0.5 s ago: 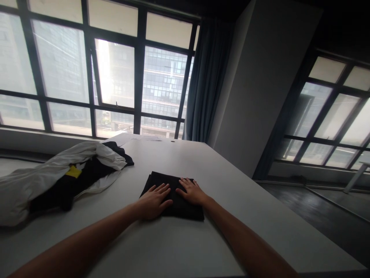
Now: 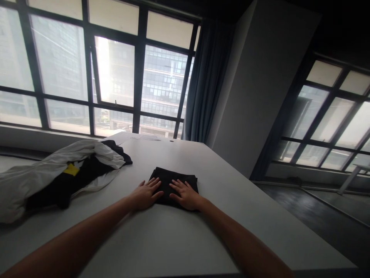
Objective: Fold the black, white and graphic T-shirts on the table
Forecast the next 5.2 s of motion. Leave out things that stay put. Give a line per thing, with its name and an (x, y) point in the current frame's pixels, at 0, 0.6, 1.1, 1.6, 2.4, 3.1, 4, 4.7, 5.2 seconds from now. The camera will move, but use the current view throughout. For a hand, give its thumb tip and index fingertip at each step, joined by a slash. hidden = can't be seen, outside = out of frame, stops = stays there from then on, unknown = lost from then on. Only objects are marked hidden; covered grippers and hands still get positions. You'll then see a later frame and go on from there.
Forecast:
folded plain black T-shirt: (173, 188) (243, 186) (254, 190) stops
white T-shirt: (47, 169) (47, 169) (47, 169) (35, 176) (165, 182) (167, 182) (161, 190) (164, 193) (170, 189)
left hand: (163, 192)/(161, 182) (157, 192)/(154, 182) (152, 185)/(150, 180) (86, 158)/(83, 156) (147, 184)/(148, 177) (139, 179)/(138, 172) (151, 179)/(147, 174) unknown
right hand: (168, 196)/(168, 185) (224, 181)/(228, 180) (237, 187)/(239, 186) (220, 181)/(222, 178) (190, 186)/(185, 181) (200, 183)/(200, 180) (179, 187)/(176, 186) (195, 184)/(191, 182) (208, 188)/(210, 189)

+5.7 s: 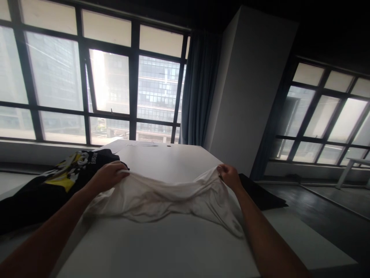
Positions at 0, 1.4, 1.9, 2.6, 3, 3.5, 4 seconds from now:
white T-shirt: (169, 199) (161, 192) (156, 197) (160, 185) (161, 178) (163, 178) (165, 178)
left hand: (131, 175)/(127, 178) (132, 193)/(129, 187) (127, 195)/(111, 200) unknown
right hand: (216, 167)/(217, 170) (197, 186)/(196, 183) (209, 195)/(203, 192) (192, 181)/(194, 170) (190, 172)/(193, 169) (206, 179)/(205, 175) (206, 177)/(206, 177)

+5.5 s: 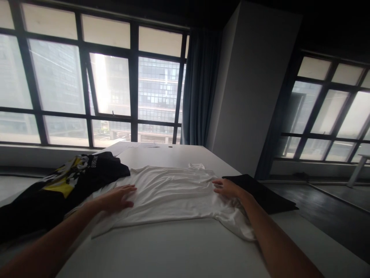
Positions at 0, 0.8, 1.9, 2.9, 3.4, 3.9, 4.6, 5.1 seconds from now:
white T-shirt: (171, 196) (168, 203) (166, 192) (167, 190) (169, 191) (168, 187) (170, 189) (169, 190)
right hand: (214, 193)/(212, 185) (199, 178)/(199, 171) (191, 176)/(193, 170) (223, 209)/(221, 203) (226, 218)/(226, 211) (215, 178)/(215, 181) (223, 198)/(224, 194) (226, 198)/(216, 185)

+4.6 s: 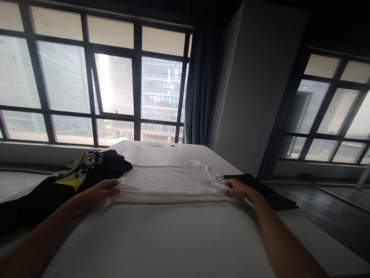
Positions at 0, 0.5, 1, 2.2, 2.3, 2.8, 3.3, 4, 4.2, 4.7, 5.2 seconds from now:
white T-shirt: (172, 185) (171, 187) (171, 190) (168, 186) (168, 186) (168, 198) (170, 198) (172, 197) (172, 196) (173, 197) (170, 197)
left hand: (122, 192)/(119, 193) (113, 204)/(120, 193) (120, 204)/(123, 196) (129, 189)/(125, 181) (123, 195)/(123, 185) (107, 216)/(113, 205) (127, 191)/(123, 192) (125, 186)/(124, 187) (125, 187)/(124, 188) (125, 185)/(124, 185) (125, 190)/(125, 190)
right hand: (224, 195)/(225, 192) (227, 196)/(217, 183) (219, 189)/(218, 180) unknown

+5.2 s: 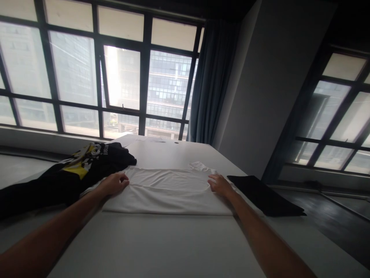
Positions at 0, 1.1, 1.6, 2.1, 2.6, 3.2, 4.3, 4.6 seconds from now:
white T-shirt: (172, 192) (171, 192) (171, 191) (170, 194) (162, 197) (170, 194) (174, 198) (172, 197)
left hand: (129, 182)/(128, 182) (143, 195)/(146, 184) (138, 195)/(140, 181) (136, 177)/(136, 175) (132, 169)/(135, 167) (128, 166)/(128, 167) (128, 190)/(128, 187) (127, 182)/(123, 184)
right hand: (210, 181)/(208, 177) (211, 184)/(211, 180) (218, 184)/(221, 181) (212, 176)/(214, 177) (197, 170)/(194, 164) (221, 177)/(221, 176) (231, 179)/(236, 187) unknown

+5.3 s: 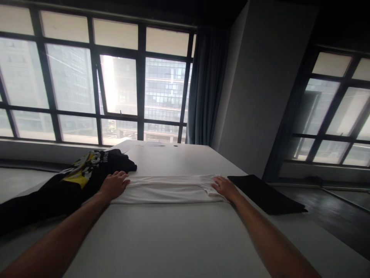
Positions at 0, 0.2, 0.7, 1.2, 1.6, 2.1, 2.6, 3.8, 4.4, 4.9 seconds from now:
white T-shirt: (172, 190) (171, 190) (171, 189) (171, 189) (172, 191) (172, 193) (171, 196) (172, 197) (171, 197) (158, 197)
left hand: (128, 180)/(128, 179) (124, 187)/(118, 189) (117, 201)/(109, 201) (118, 194)/(108, 194) (110, 204)/(101, 201) (119, 198)/(108, 200) (115, 199)/(104, 199) (125, 179)/(123, 182) (134, 191)/(137, 186) (130, 199)/(127, 191)
right hand: (213, 184)/(213, 179) (212, 184)/(211, 181) (230, 194)/(232, 191) (236, 200)/(236, 198) (239, 194)/(240, 194) (240, 198)/(242, 199) (241, 203)/(241, 200) (225, 186)/(226, 183) (204, 192)/(208, 186) unknown

